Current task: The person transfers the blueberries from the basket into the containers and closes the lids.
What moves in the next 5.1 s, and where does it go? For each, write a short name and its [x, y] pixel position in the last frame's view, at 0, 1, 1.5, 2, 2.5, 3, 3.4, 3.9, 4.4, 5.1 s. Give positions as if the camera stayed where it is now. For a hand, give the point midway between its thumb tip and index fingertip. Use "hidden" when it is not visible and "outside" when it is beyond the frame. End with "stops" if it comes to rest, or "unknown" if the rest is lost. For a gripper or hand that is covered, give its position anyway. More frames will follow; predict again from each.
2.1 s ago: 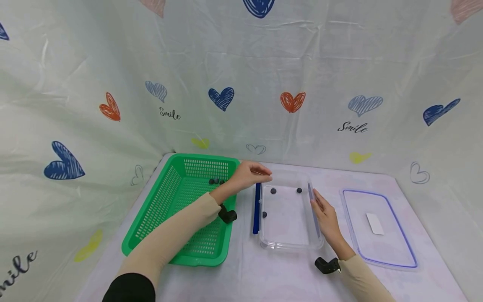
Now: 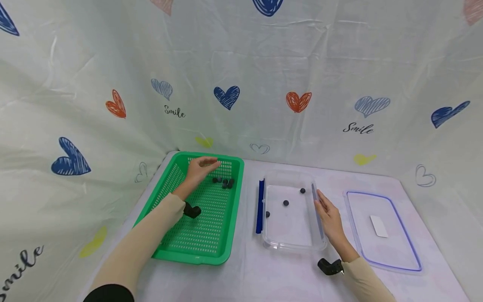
dark blueberry: [215, 180] [215, 180] [215, 180] [215, 179] [215, 179] [215, 178] [214, 177] [215, 174] [219, 170] [235, 168]
left hand: [215, 162] [211, 176] [211, 179] [212, 180] [212, 180] [212, 180] [210, 178] [210, 174] [216, 171] [232, 168]

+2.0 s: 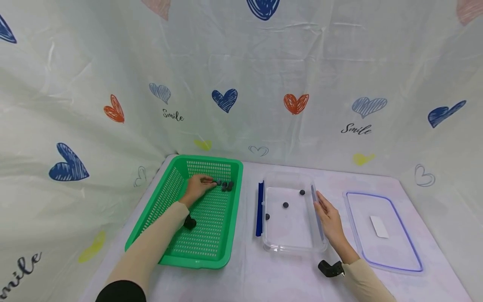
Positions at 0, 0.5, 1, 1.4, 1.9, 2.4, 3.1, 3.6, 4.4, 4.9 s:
dark blueberry: [214, 182] [214, 182] [214, 181] [213, 179] [214, 176] [218, 173] [234, 170] [247, 171] [264, 176] [273, 179]
left hand: [211, 182] [211, 183] [212, 183] [209, 181] [209, 177] [215, 173] [231, 170] [244, 172] [262, 177] [271, 180]

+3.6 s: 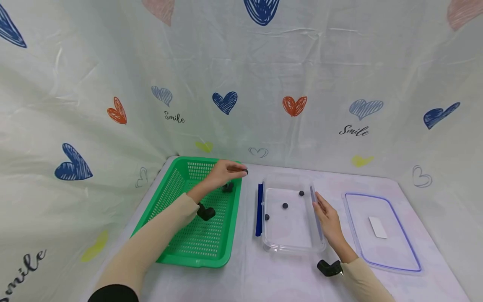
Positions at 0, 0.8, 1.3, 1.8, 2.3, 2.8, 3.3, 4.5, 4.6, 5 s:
dark blueberry: [247, 172] [263, 177] [272, 180] [279, 184] [282, 220] [289, 220] stops
left hand: [244, 172] [261, 178] [270, 180] [278, 184] [277, 184] [266, 180] [247, 171] [216, 174] [214, 175] [212, 178]

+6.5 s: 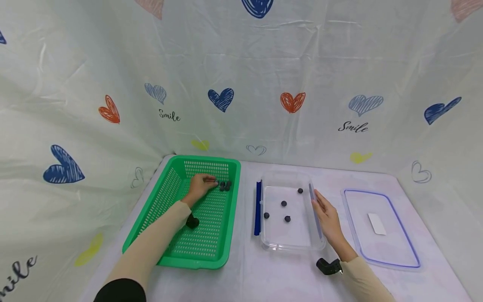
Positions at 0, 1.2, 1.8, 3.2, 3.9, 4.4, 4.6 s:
pale blue blueberry: [217, 182] [212, 179] [213, 175] [225, 165] [243, 165] [259, 168] [263, 169]
left hand: [213, 182] [208, 179] [209, 177] [222, 166] [241, 167] [257, 169] [262, 171]

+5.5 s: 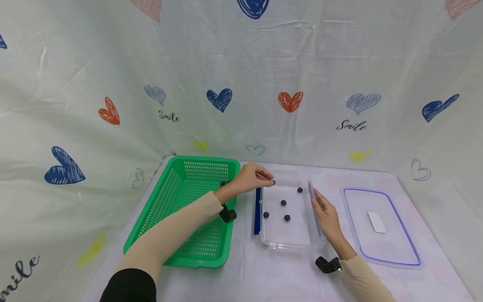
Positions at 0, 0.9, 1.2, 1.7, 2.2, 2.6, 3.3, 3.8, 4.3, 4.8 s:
pale blue blueberry: [273, 182] [276, 227] stops
left hand: [271, 183] [250, 168] [238, 167] [222, 171] [217, 178] [218, 182] [219, 186] stops

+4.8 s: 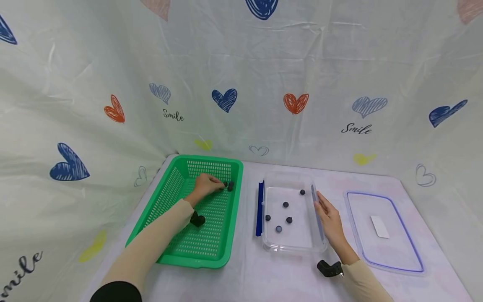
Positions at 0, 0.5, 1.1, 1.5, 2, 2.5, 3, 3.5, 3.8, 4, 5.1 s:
dark blueberry: [223, 189] [224, 186] hidden hidden hidden hidden hidden [278, 211] [279, 207] stops
left hand: [220, 187] [220, 185] [227, 182] [237, 180] [251, 180] [265, 181] [273, 183] [276, 183] [269, 177] [265, 175] [233, 168]

